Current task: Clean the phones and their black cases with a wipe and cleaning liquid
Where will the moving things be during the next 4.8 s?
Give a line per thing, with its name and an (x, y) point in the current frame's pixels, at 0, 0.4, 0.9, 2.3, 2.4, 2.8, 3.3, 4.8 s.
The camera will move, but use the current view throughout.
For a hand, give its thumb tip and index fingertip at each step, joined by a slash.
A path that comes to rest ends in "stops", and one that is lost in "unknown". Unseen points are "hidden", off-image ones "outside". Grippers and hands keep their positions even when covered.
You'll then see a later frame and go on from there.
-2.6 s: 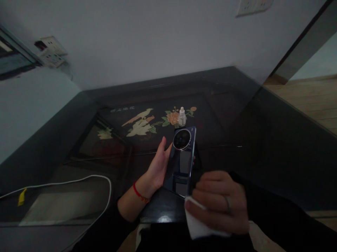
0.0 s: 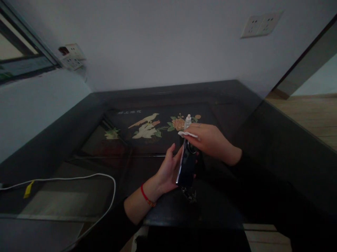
blue smartphone: (187, 162) (186, 163) (189, 160) (178, 151) (177, 150) (171, 144) (176, 147) (192, 151)
white wipe: (187, 134) (184, 143) (205, 123) (198, 125) (194, 133) (210, 140) (217, 142) (226, 142)
left hand: (175, 144)/(192, 145) (176, 144)/(193, 148) (190, 158)/(195, 148) (172, 140)/(183, 139) (171, 140)/(180, 140) (165, 137)/(175, 132) (171, 139)/(180, 136) (181, 151)/(180, 140)
right hand: (182, 140)/(183, 141) (181, 147)/(181, 148) (194, 127)/(194, 129) (189, 126)/(190, 129) (185, 133)/(184, 134) (206, 142)/(202, 142) (228, 149)/(215, 145) (196, 149)/(199, 134)

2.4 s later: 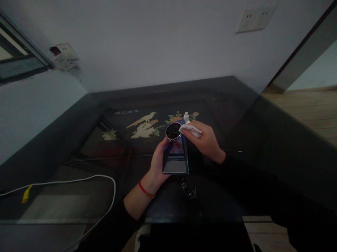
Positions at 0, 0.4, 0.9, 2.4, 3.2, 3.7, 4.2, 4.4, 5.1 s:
blue smartphone: (176, 148) (169, 142) (174, 146) (192, 148) (188, 149) (186, 144) (185, 145) (184, 143) (182, 141)
white wipe: (191, 130) (208, 137) (214, 138) (223, 138) stops
black phone case with charm: (194, 157) (194, 157) (194, 157) (193, 151) (188, 150) (186, 145) (186, 146) (184, 145) (182, 143)
left hand: (169, 138)/(178, 138) (163, 135)/(173, 130) (169, 137)/(178, 134) (180, 149)/(179, 138) (178, 147)/(177, 140) (182, 143)/(173, 130) (188, 146)/(175, 131) (185, 144)/(171, 130) (183, 142)/(170, 129)
right hand: (183, 130)/(182, 132) (203, 139)/(199, 138) (226, 144)/(213, 142) (195, 146)/(197, 131) (192, 146)/(192, 132) (189, 147)/(192, 129) (193, 146)/(192, 130) (192, 149)/(190, 136) (189, 155)/(191, 157)

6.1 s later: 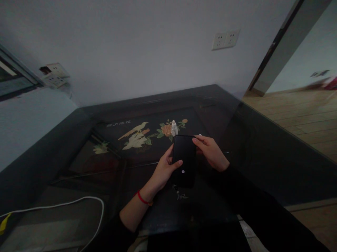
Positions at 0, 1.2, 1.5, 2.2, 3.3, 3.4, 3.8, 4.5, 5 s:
blue smartphone: (183, 160) (174, 156) stops
white wipe: (200, 136) (200, 136) (198, 147) (189, 155) stops
small white bottle of cleaning liquid: (174, 128) (174, 128) (174, 128) (174, 128) (184, 133) stops
black phone case with charm: (183, 161) (174, 157) stops
left hand: (185, 161)/(177, 143) (173, 154)/(163, 142) (172, 154)/(164, 139) (171, 153)/(165, 140) (161, 144)/(162, 139) (158, 144)/(162, 140) (163, 149)/(165, 142) (171, 150)/(163, 138) (173, 152)/(167, 140)
right hand: (191, 139)/(189, 141) (183, 148)/(181, 140) (199, 141)/(196, 132) (175, 134)/(176, 128) (204, 132)/(211, 134) (215, 134)/(225, 140) (204, 147)/(213, 150) (186, 150)/(185, 147) (185, 151)/(183, 149)

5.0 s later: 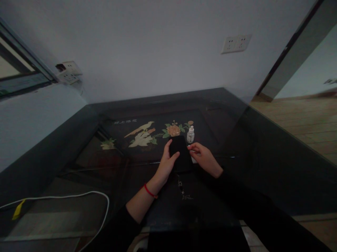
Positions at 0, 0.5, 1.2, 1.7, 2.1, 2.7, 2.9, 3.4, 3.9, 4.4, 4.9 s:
blue smartphone: (181, 154) (180, 154) (180, 154) (180, 154) (180, 153) (177, 152) (174, 155) (176, 156) (177, 159) stops
black phone case with charm: (181, 155) (180, 155) (180, 155) (180, 155) (180, 154) (177, 153) (174, 155) (176, 157) (177, 159) stops
left hand: (178, 152)/(173, 140) (176, 152)/(170, 139) (175, 154)/(170, 140) (174, 156)/(173, 144) (173, 151)/(171, 145) (171, 147)/(169, 139) (168, 145)/(170, 145) (170, 149)/(172, 148) (171, 151)/(172, 149) (171, 149)/(172, 154) (172, 150)/(173, 155)
right hand: (190, 153)/(189, 150) (189, 153)/(188, 149) (189, 154)/(187, 150) (189, 155)/(188, 153) (190, 153)/(188, 149) (192, 148)/(188, 142) (191, 150)/(186, 144) (192, 153)/(184, 147) (195, 159)/(185, 153) stops

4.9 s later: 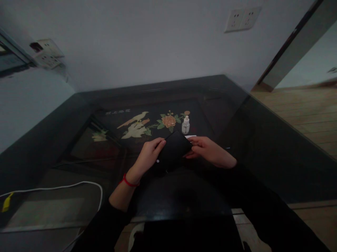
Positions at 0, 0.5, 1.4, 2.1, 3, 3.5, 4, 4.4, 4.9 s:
blue smartphone: (171, 151) (173, 145) (175, 141) (174, 141) (175, 144) (176, 148) (177, 152) (178, 152) (180, 154)
black phone case with charm: (171, 152) (173, 145) (175, 142) (174, 142) (175, 145) (176, 149) (177, 152) (178, 152) (180, 154)
left hand: (165, 141)/(167, 146) (171, 160)/(164, 132) (167, 156)/(166, 134) (161, 153)/(165, 132) (162, 155)/(167, 135) (161, 156)/(169, 137) (160, 156)/(171, 138) (159, 155)/(172, 139) (161, 159)/(173, 141)
right hand: (187, 152)/(178, 145) (190, 146)/(181, 137) (192, 146)/(184, 134) (191, 149)/(183, 140) (191, 150)/(184, 144) (193, 153)/(186, 150) (196, 153)/(189, 151) (198, 153)/(190, 151) (202, 154)/(193, 154)

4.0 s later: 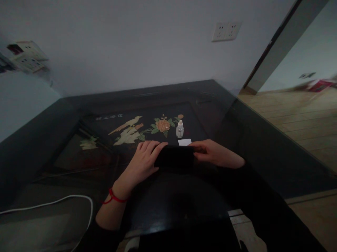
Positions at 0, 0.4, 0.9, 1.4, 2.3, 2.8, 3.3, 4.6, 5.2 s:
blue smartphone: (173, 157) (174, 157) (176, 159) (173, 157) (170, 148) (174, 149) (175, 151) (185, 148) (167, 156)
black phone case with charm: (173, 157) (174, 157) (176, 159) (173, 157) (169, 145) (172, 145) (171, 142) (160, 153) (147, 154)
left hand: (155, 162)/(167, 143) (155, 161)/(167, 145) (157, 165)/(169, 147) (160, 166)/(170, 141) (161, 160)/(162, 137) (166, 161)/(163, 137) (172, 163)/(163, 138) (157, 153)/(161, 151) (141, 153)/(140, 148)
right hand: (192, 157)/(185, 156) (194, 158)/(186, 156) (197, 158)/(189, 158) (192, 146)/(183, 142) (182, 144)/(179, 130) (182, 151)/(177, 131) (181, 156)/(184, 133) (196, 131)/(196, 128) (166, 139)/(167, 135)

